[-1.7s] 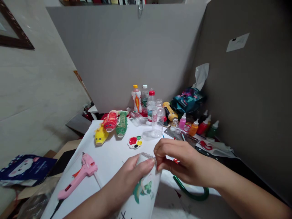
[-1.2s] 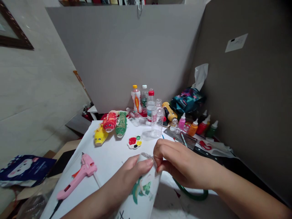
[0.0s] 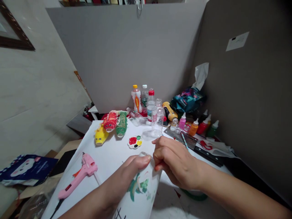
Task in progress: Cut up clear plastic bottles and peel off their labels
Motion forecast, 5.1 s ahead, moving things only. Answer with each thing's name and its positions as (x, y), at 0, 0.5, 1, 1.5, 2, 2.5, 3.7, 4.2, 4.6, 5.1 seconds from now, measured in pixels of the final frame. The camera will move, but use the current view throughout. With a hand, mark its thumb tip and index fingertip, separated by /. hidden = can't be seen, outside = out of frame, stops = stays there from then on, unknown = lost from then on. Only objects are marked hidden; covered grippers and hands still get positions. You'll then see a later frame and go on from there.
clear plastic tea bottle with white label: (139, 191) (136, 191) (140, 192) (138, 193) (134, 173) (138, 167) (130, 186) (142, 154) (132, 179) (142, 176)
white plastic label strip: hidden hidden hidden hidden hidden hidden (156, 151) (157, 148) (154, 145) (163, 150)
right hand: (157, 166)/(156, 169) (158, 163)/(155, 169) (157, 166)/(160, 168) (155, 171)/(159, 174) (153, 171)/(160, 174) (160, 171)/(164, 180) (157, 152)/(167, 163) (155, 151)/(164, 170) (156, 151)/(166, 161) (159, 160)/(172, 166)

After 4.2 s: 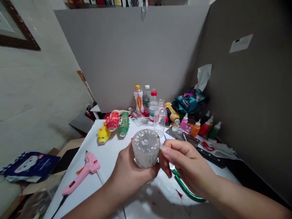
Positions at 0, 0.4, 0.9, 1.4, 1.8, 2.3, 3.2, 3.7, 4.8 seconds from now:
clear plastic tea bottle with white label: (146, 152) (137, 176) (146, 173) (145, 170) (144, 160) (133, 173) (144, 150) (130, 176) (151, 154)
white plastic label strip: (162, 147) (157, 144) (167, 149) (166, 142) (164, 147) (159, 143) (165, 147) (182, 158) (171, 158)
left hand: (160, 164)/(154, 147) (137, 178)/(150, 160) (155, 190)/(160, 163) (157, 181)/(159, 158) (160, 173)/(155, 151) (121, 192)/(155, 157) (152, 169)/(152, 149) (111, 208)/(154, 169) (158, 165)/(157, 151)
right hand: (160, 149)/(168, 168) (160, 149)/(169, 160) (164, 157)/(176, 164) (167, 147)/(178, 160) (166, 155)/(172, 175) (176, 160)/(152, 127) (165, 142)/(173, 152) (176, 148)/(181, 155) (159, 144)/(170, 149)

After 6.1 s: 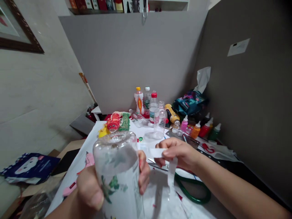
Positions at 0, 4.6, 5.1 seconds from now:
white plastic label strip: (170, 163) (169, 174) (157, 172)
right hand: (164, 158)/(170, 161) (159, 201)/(169, 204) outside/(169, 217)

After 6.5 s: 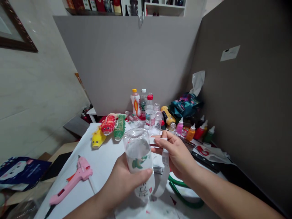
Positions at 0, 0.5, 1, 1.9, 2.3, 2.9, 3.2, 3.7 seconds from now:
clear plastic tea bottle with white label: (140, 163) (128, 172) (149, 158) (132, 166) (114, 177) (144, 154) (141, 161) (119, 182)
white plastic label strip: (165, 163) (165, 177) (165, 194) (176, 182) (156, 192) (150, 201) (152, 149) (148, 173)
left hand: (152, 168)/(151, 153) (117, 164)/(147, 167) (156, 181)/(159, 161) (127, 191)/(149, 178) (86, 190)/(133, 197) (156, 175)/(157, 152) (153, 178)/(152, 159) (98, 194)/(144, 188)
right hand: (155, 138)/(166, 145) (149, 149)/(157, 147) (143, 168)/(149, 133) (162, 156)/(173, 180) (150, 166)/(141, 151) (144, 163)/(149, 133) (151, 148)/(157, 153) (152, 169)/(140, 140)

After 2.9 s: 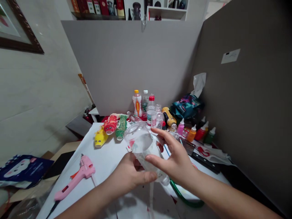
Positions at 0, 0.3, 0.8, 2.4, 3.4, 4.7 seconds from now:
clear plastic tea bottle with white label: (146, 152) (144, 159) (124, 176) (144, 155) (129, 178) hidden
white plastic label strip: (152, 196) (154, 147) (151, 169) (163, 187) (162, 183) hidden
left hand: (158, 172)/(159, 151) (155, 174)/(154, 158) (106, 185)/(147, 183) (158, 181)/(158, 154) (107, 217)/(151, 196) unknown
right hand: (146, 160)/(151, 133) (153, 146)/(159, 151) (154, 165)/(142, 139) (144, 172)/(150, 139) (162, 167)/(141, 137) (177, 218)/(138, 138)

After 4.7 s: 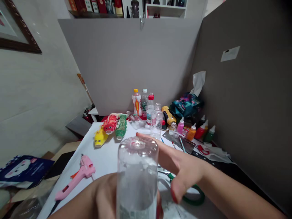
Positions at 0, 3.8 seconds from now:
right hand: (175, 217)/(136, 138) (144, 182)/(144, 133)

